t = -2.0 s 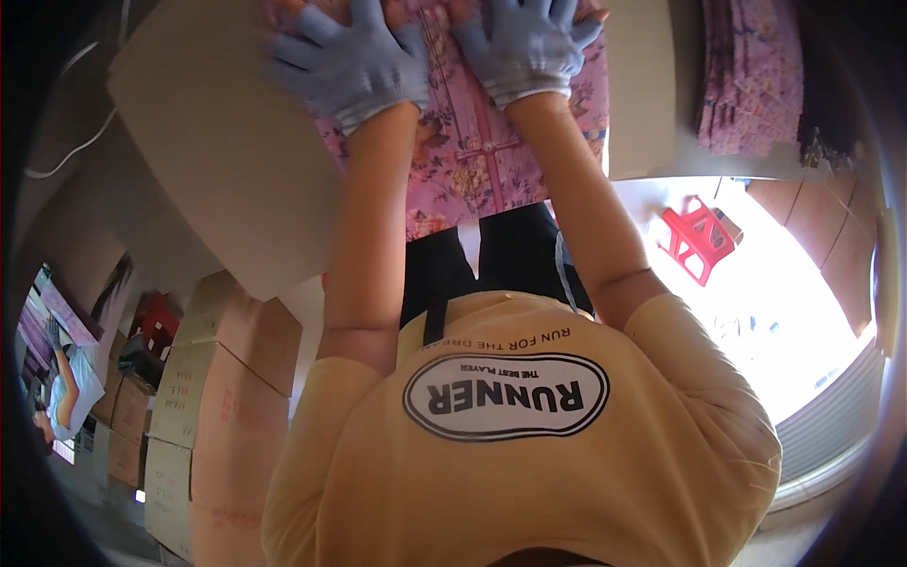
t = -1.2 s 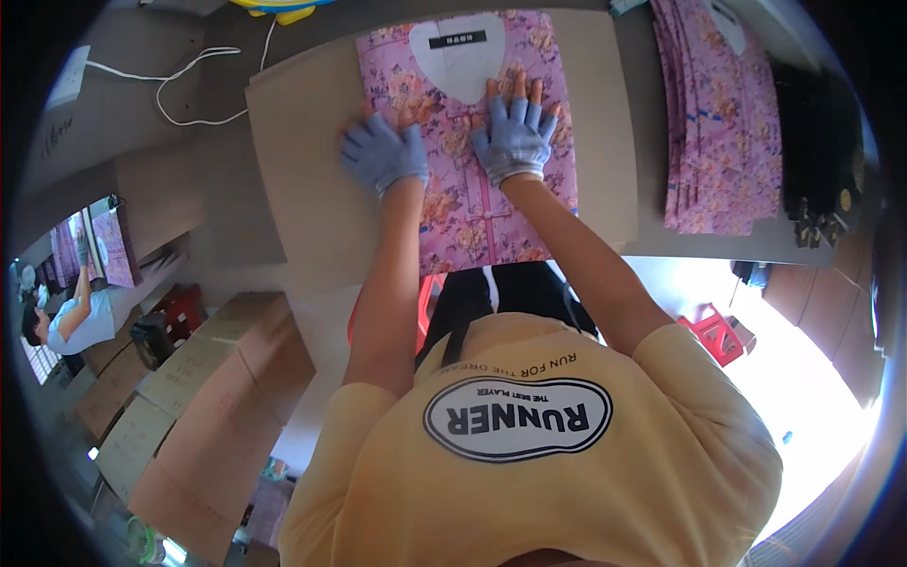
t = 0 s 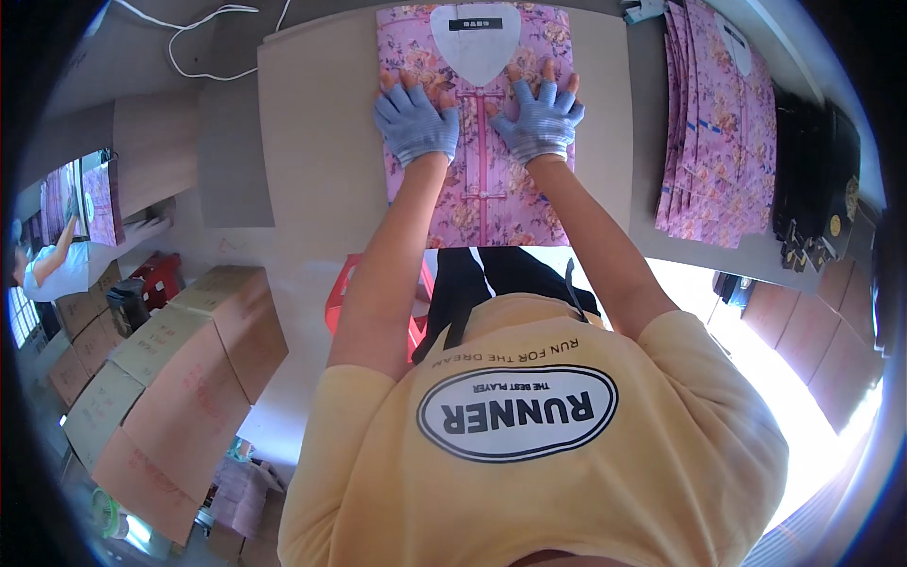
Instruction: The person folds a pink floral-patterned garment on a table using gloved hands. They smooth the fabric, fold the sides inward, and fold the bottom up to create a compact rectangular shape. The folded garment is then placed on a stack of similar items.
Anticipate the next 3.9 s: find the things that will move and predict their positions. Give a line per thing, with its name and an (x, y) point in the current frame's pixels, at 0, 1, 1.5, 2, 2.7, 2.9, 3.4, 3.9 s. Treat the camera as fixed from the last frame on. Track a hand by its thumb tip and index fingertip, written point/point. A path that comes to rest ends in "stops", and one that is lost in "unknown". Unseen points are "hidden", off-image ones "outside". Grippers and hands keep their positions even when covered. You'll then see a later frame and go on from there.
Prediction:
pink floral garment: (479, 125) (478, 122) (484, 127) (496, 131) (485, 114) (493, 130) (507, 130) (484, 142)
left hand: (444, 97)/(405, 72) (509, 176)/(481, 142) (524, 176)/(492, 140) (532, 176)/(502, 141) (518, 172)/(492, 140) (457, 186)/(430, 170) (492, 250)/(469, 217) (413, 244)/(397, 228)
right hand: (492, 110)/(513, 77) (500, 119)/(511, 79) (354, 18)/(369, 4) (346, 119)/(323, 100) (387, 278)/(367, 266) (496, 164)/(492, 121) (514, 172)/(512, 133) (515, 173)/(512, 136)

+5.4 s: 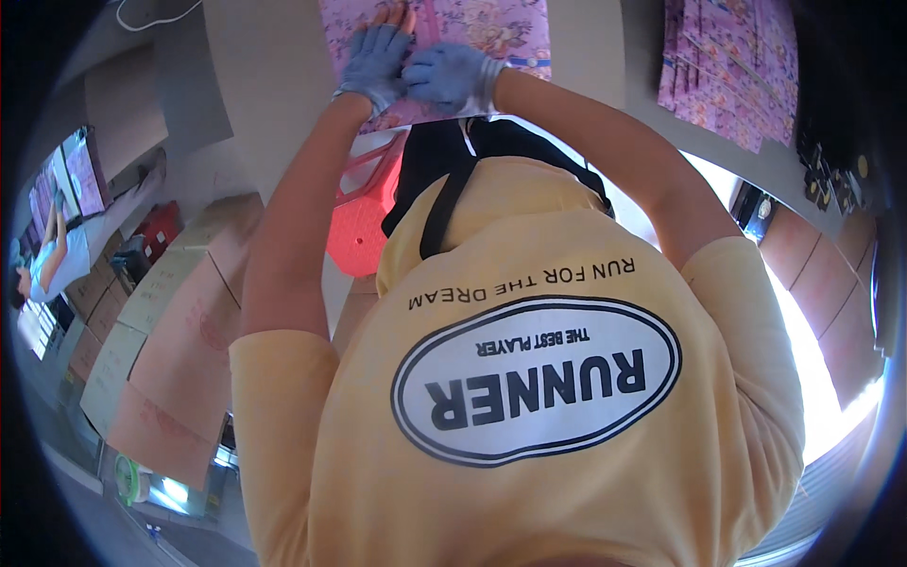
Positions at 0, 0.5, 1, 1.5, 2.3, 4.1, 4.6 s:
pink floral garment: (439, 35) (440, 34) (440, 29) (434, 19) outside stops
left hand: (419, 71)/(413, 16) (421, 74)/(421, 18) (428, 85)/(433, 25) (428, 100)/(434, 31) (427, 122)/(430, 39) (426, 122)/(427, 38) (434, 124)/(433, 45)
right hand: (437, 107)/(410, 95) (446, 113)/(430, 104) (454, 115)/(434, 107) (469, 131)/(451, 116) (471, 79)/(467, 61) (488, 84)/(460, 59) (495, 104)/(466, 85)

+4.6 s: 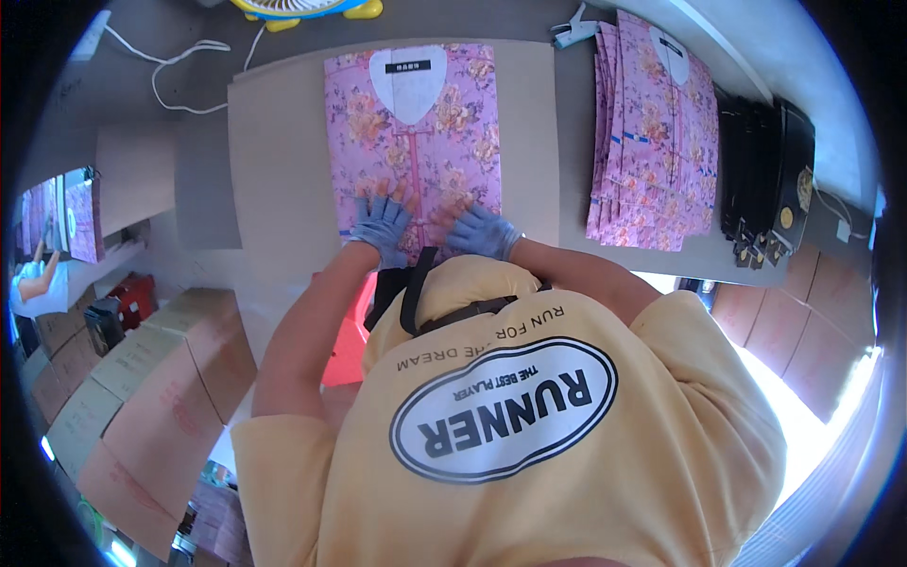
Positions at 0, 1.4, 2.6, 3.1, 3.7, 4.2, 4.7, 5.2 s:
pink floral garment: (415, 153) (419, 201) (419, 186) (426, 170) (411, 165) (409, 157) (407, 164) (413, 174)
left hand: (408, 261)/(411, 192) (407, 245)/(414, 178) (401, 233)/(417, 166) (409, 236)/(419, 168) (416, 234)/(414, 168) (415, 227)/(411, 169) (402, 259)/(391, 209) (395, 254)/(403, 218)
right hand: (457, 246)/(435, 230) (446, 175)/(438, 144) (461, 287)/(464, 264) (507, 229)/(503, 229) (459, 236)/(456, 204) (448, 244)/(440, 213) (465, 258)/(454, 226) (456, 245)/(445, 220)

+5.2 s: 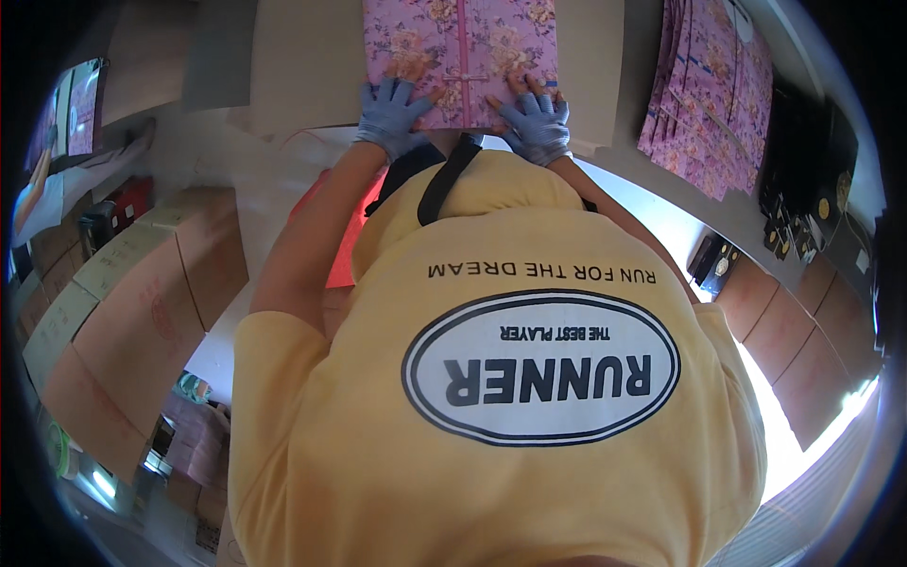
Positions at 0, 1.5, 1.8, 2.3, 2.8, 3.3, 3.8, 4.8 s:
pink floral garment: (462, 45) (461, 41) (461, 43) (462, 45) (461, 42) (457, 28) (463, 22) (463, 33)
left hand: (425, 129)/(443, 88) (447, 117)/(456, 71) unknown
right hand: (496, 129)/(489, 100) (492, 137)/(488, 106) (492, 133)/(488, 103) (491, 134)/(487, 100) (485, 133)/(485, 99) (483, 134)/(481, 100) (492, 140)/(490, 105) outside

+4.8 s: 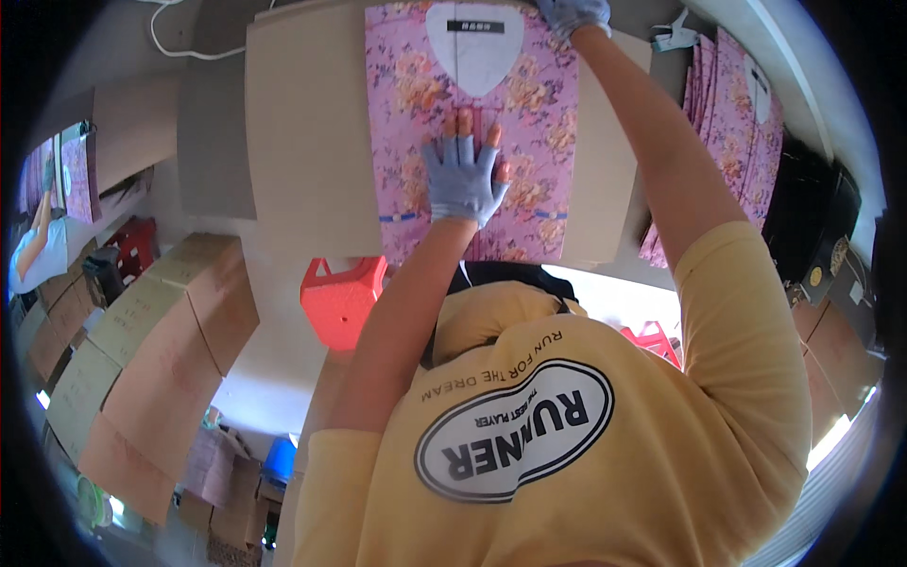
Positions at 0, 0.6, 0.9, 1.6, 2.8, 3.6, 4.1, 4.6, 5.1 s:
pink floral garment: (472, 135) (473, 156) (470, 155) (468, 154) (495, 161) (480, 168) (477, 165) (475, 163) (468, 150)
left hand: (505, 165)/(498, 122) (499, 155)/(491, 115) (495, 156)/(490, 117) (423, 211)/(439, 185) (451, 254)/(462, 232) (450, 247)/(462, 221) (451, 241)/(459, 208) (463, 234)/(472, 191) (473, 234)/(473, 185)
right hand: outside (521, 161)/(520, 128) (523, 258)/(520, 230) (559, 256)/(552, 234) (537, 243)/(521, 214) (513, 231)/(497, 212) (507, 231)/(494, 210) (503, 235)/(492, 213) (516, 238)/(511, 216)

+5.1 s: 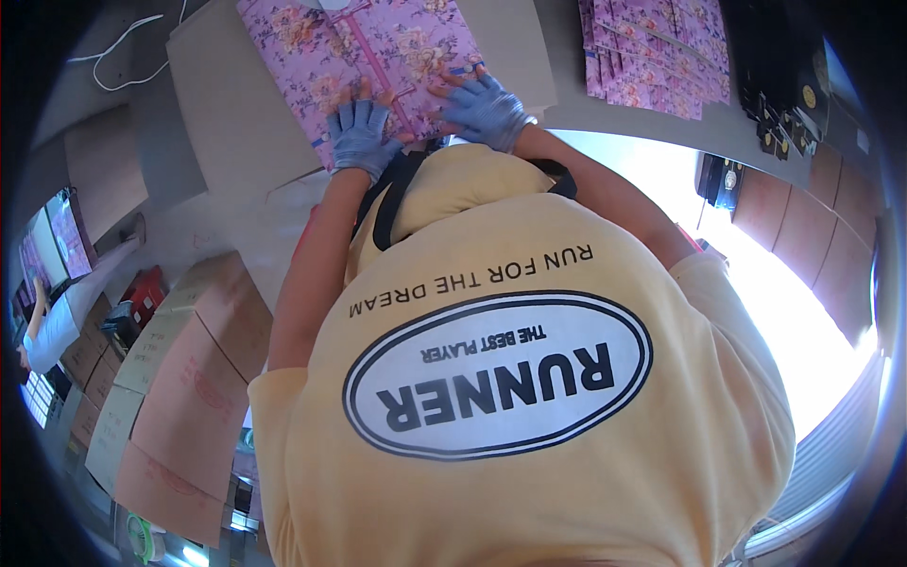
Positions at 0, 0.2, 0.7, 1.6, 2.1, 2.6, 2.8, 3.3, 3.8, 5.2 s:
pink floral garment: (371, 60) (375, 61) (370, 55) (373, 46) (382, 49) (375, 46) (372, 41) (381, 47) outside outside
stack of pink floral garments: (655, 50) (655, 50) (655, 50) (655, 50) (655, 50) (655, 50) (655, 50) (655, 50) (655, 50) outside
left hand: (410, 137)/(390, 89) (411, 139)/(394, 89) (406, 138)/(394, 90) (421, 148)/(408, 101) (429, 151)/(410, 101) (427, 147)/(410, 97) (420, 142)/(402, 93) (399, 145)/(387, 102) outside outside
right hand: (453, 125)/(438, 104) (506, 68)/(507, 51) (439, 108)/(413, 82) outside outside outside (394, 13)/outside (446, 59)/(459, 47) (673, 19)/(679, 9) (698, 36)/(692, 29)

